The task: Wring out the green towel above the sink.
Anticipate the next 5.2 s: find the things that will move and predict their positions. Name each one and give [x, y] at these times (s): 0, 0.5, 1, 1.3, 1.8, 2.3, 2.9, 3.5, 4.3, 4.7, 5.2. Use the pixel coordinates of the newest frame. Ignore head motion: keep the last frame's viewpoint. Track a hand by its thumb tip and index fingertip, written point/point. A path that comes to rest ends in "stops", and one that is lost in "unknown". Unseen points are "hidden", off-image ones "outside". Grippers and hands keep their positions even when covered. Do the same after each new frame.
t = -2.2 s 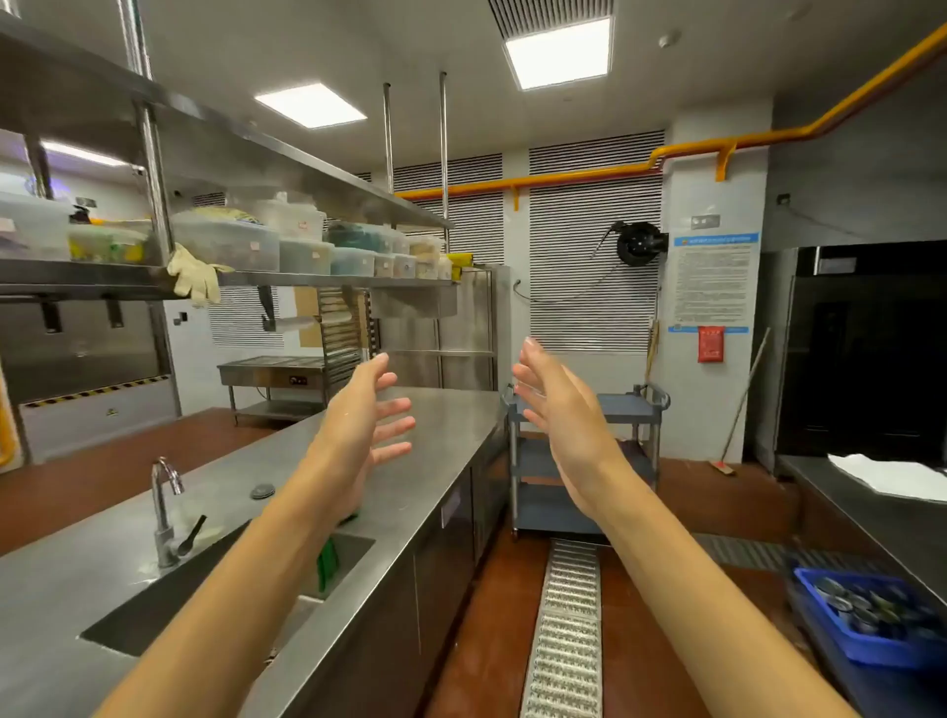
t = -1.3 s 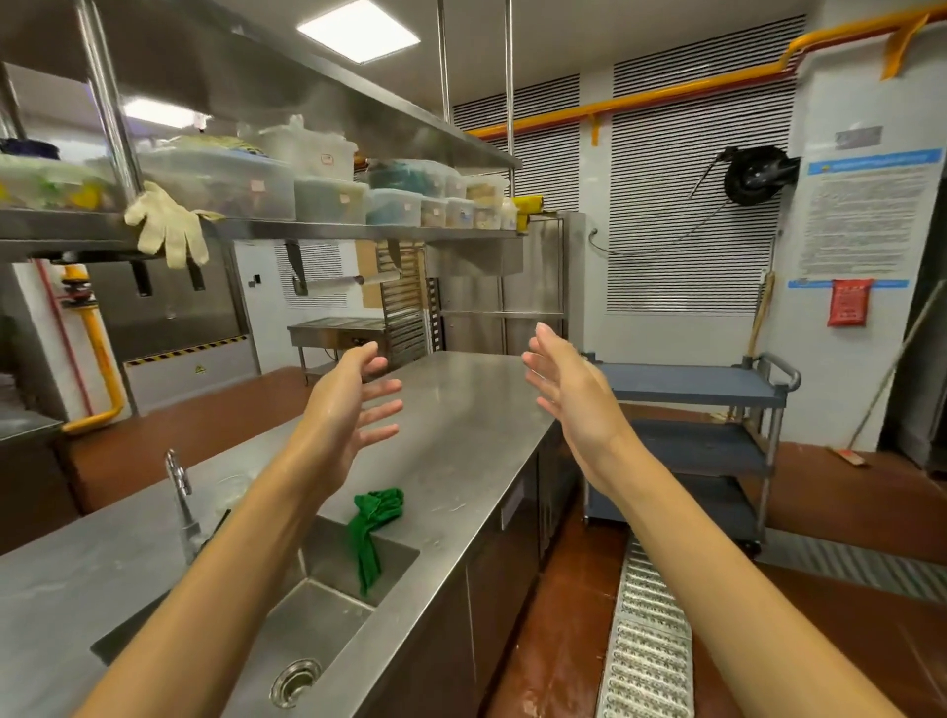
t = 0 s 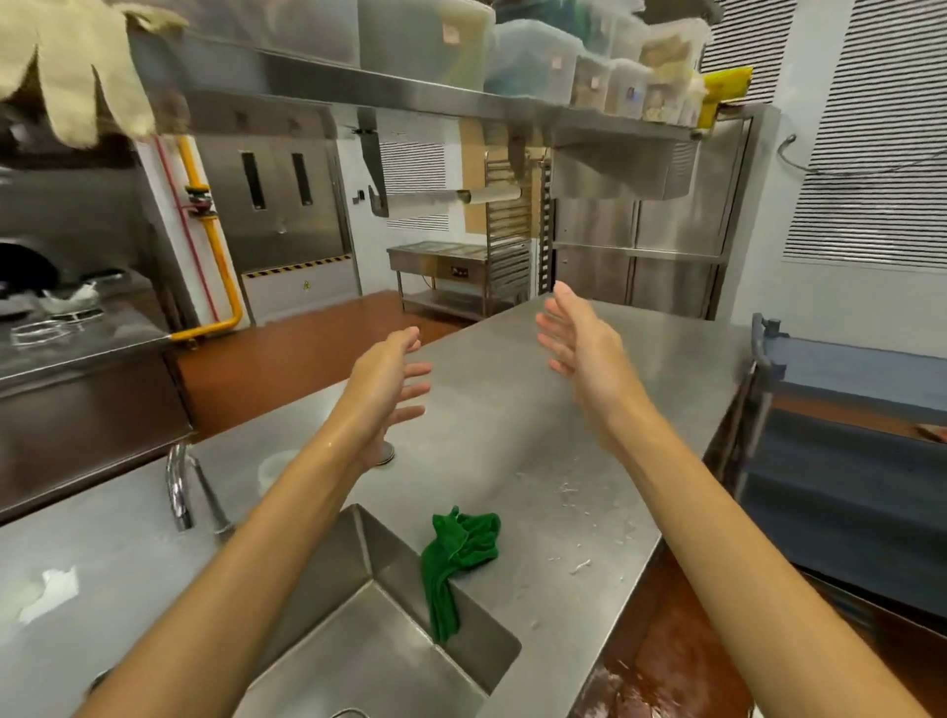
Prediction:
green towel: [457, 552] [457, 552] [457, 552] [449, 565] [458, 586] [426, 579] [340, 630] [321, 631] [295, 629] [297, 640] [301, 629]
left hand: [411, 330]/[422, 341] [426, 335]/[428, 347] [422, 436]/[428, 448] [420, 508]/[423, 522] [411, 543]/[410, 558] [444, 586]/[398, 551] [312, 587]/[312, 581] [318, 620]/[301, 556] [289, 626]/[280, 616] [293, 633]/[293, 617] [284, 618]/[284, 613]
right hand: [553, 287]/[541, 299] [520, 300]/[512, 312] [484, 406]/[479, 419] [477, 510]/[469, 501] [487, 557]/[486, 547] [416, 506]/[402, 507] [406, 553]/[384, 552] [304, 629]/[299, 562] [308, 623]/[313, 526] [293, 652]/[281, 539] [289, 612]/[292, 589]

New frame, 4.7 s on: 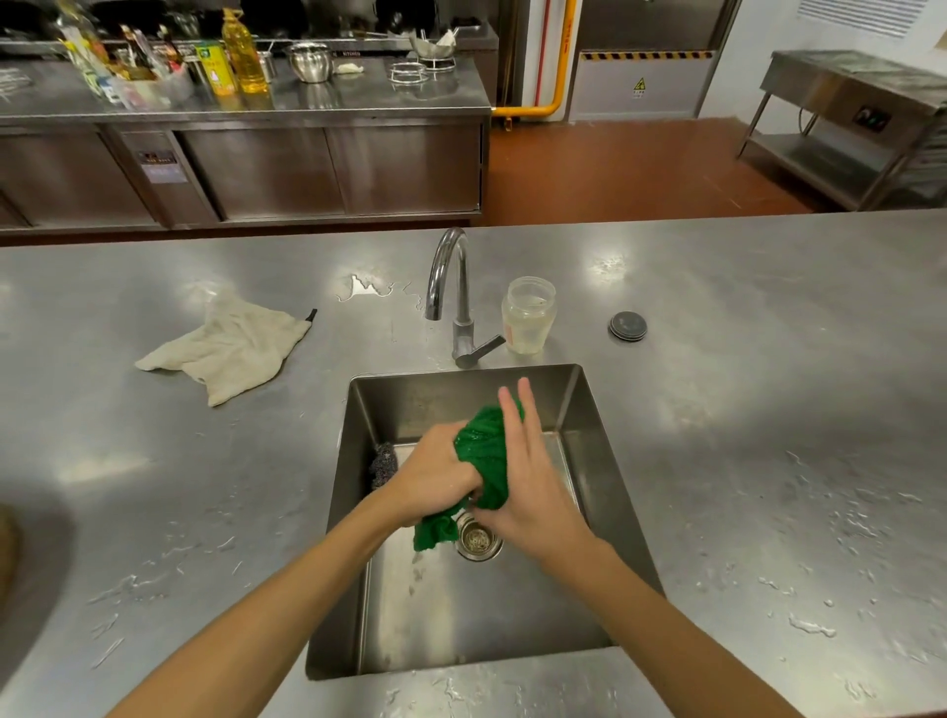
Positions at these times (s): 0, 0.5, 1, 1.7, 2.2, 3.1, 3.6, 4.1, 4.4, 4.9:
green towel: [479, 459] [483, 452] [436, 463] [416, 459] [426, 446] [433, 408] [449, 392] [441, 405] [428, 402] [410, 383]
left hand: [473, 485]/[480, 470] [473, 462]/[475, 458] [432, 444]/[441, 445] [397, 425]/[418, 437] [417, 424]/[443, 425] [434, 373]/[453, 383] [442, 364]/[452, 368] [454, 380]/[453, 358] [453, 378]/[440, 348] [406, 346]/[406, 348]
right hand: [467, 501]/[500, 392] [479, 460]/[490, 436] [469, 467]/[484, 444] [438, 474]/[481, 398] [455, 471]/[453, 397] [468, 432]/[457, 371] [479, 416]/[487, 360] [442, 479]/[461, 460] [431, 483]/[446, 475] [425, 429]/[446, 341]

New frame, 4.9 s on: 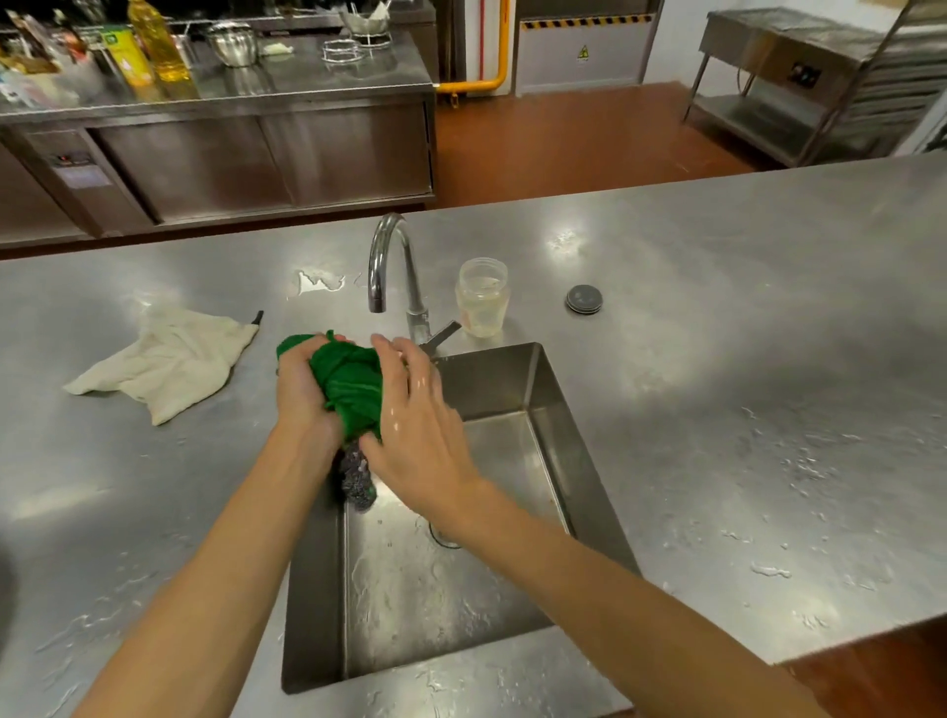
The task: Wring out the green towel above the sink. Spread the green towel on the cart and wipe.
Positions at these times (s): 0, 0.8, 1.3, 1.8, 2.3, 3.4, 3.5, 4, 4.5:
green towel: [348, 383] [412, 383] [390, 406] [390, 403] [373, 403] outside outside outside hidden
left hand: [344, 344]/[342, 346] [407, 328]/[402, 306] [382, 302]/[379, 355] [406, 316]/[376, 351] [354, 324]/[359, 343] outside outside outside unknown
right hand: [371, 428]/[382, 335] [395, 442]/[403, 426] [391, 471]/[398, 453] [391, 461]/[380, 445] [375, 415]/[389, 397] outside outside unknown

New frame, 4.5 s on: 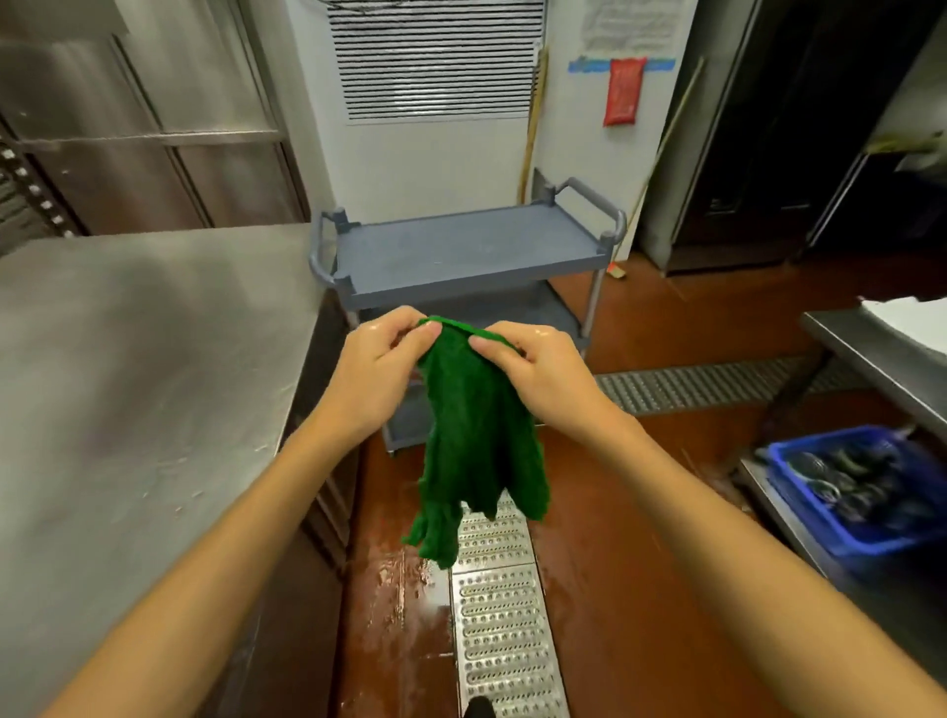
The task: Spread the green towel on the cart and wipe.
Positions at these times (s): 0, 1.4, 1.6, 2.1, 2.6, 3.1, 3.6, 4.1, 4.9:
green towel: [473, 429] [510, 256] [495, 234] [455, 238] [424, 202] [418, 182] [396, 151] [391, 197] [396, 238]
left hand: [437, 326]/[442, 347] [504, 202]/[504, 209] [493, 189]/[494, 198] [432, 203]/[435, 195] [369, 205]/[359, 204] [376, 178]/[368, 181] [345, 135]/[348, 135] [354, 211]/[352, 215] [358, 273]/[360, 270]
right hand: [474, 340]/[470, 358] [539, 262]/[547, 274] [523, 291]/[513, 274] [495, 232]/[487, 226] [461, 155]/[456, 155] [442, 136]/[442, 139] [426, 106]/[427, 110] [423, 191]/[424, 196] [429, 251]/[424, 255]

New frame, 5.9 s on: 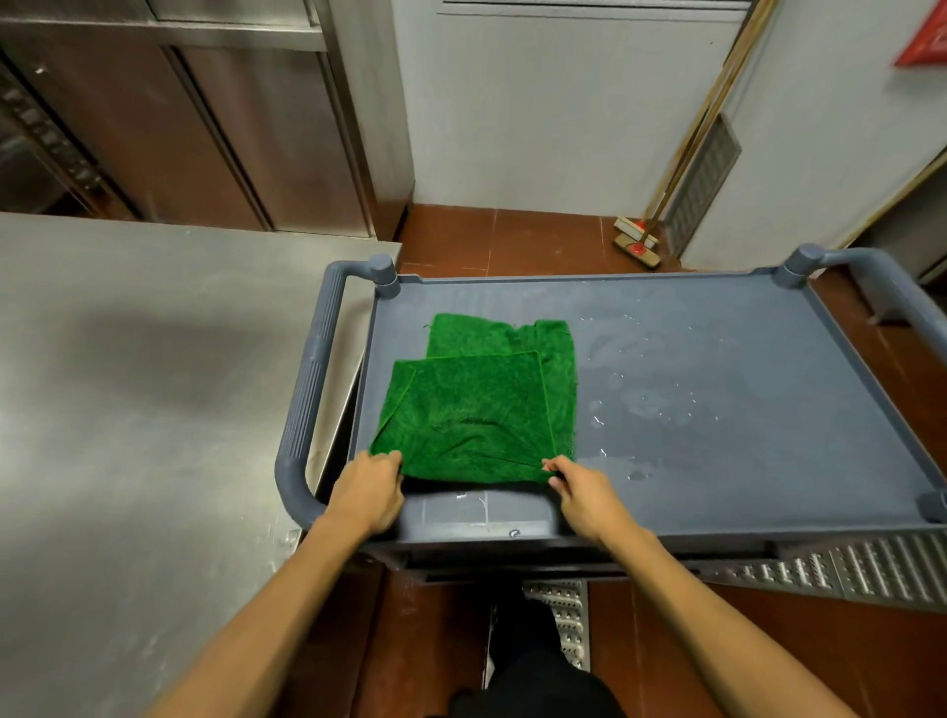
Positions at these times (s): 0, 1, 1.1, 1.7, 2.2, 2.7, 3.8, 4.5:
green towel: [481, 404] [487, 511] [487, 521] [470, 486] [493, 367] [494, 351] [489, 378] [486, 431]
left hand: [395, 474]/[388, 474] [368, 543]/[362, 551] [365, 544]/[357, 554] [358, 434]/[331, 459] [396, 286]/[386, 297] [426, 304]/[427, 302] [448, 398]/[450, 381] [450, 470]/[449, 450]
right hand: [554, 478]/[546, 471] [589, 557]/[579, 537] [593, 560]/[583, 539] [594, 431]/[582, 425] [568, 280]/[562, 280] [556, 298]/[549, 295] [560, 397]/[534, 369] [554, 478]/[538, 446]

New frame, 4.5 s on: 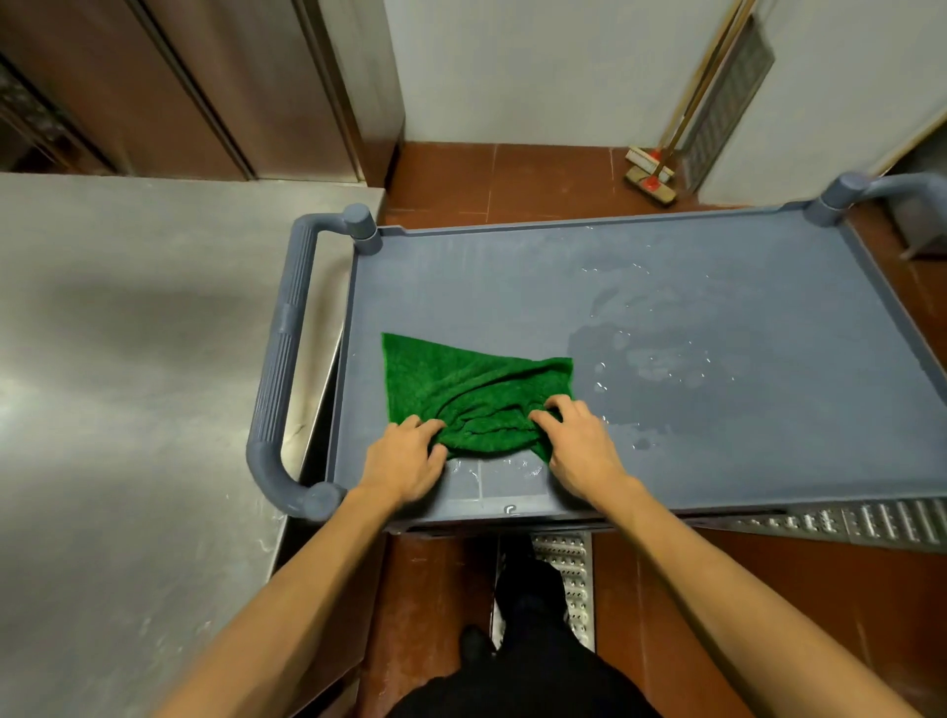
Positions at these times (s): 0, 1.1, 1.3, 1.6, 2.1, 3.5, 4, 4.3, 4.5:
green towel: [478, 400] [475, 469] [492, 484] [502, 472] [586, 333] [605, 272] [598, 274] [602, 281] [606, 293]
left hand: [440, 443]/[439, 421] [430, 512]/[413, 486] [422, 456]/[405, 442] [435, 402]/[423, 382] [502, 196]/[490, 178] [554, 311]/[547, 299] [549, 330]/[552, 294] [548, 332]/[548, 311] [548, 350]/[548, 328]
right hand: [552, 449]/[535, 414] [583, 500]/[565, 486] [599, 464]/[581, 433] [641, 428]/[617, 434] [738, 242]/[759, 236] [677, 311]/[659, 295] [661, 313]/[645, 285] [663, 331]/[646, 305] [664, 354]/[648, 326]

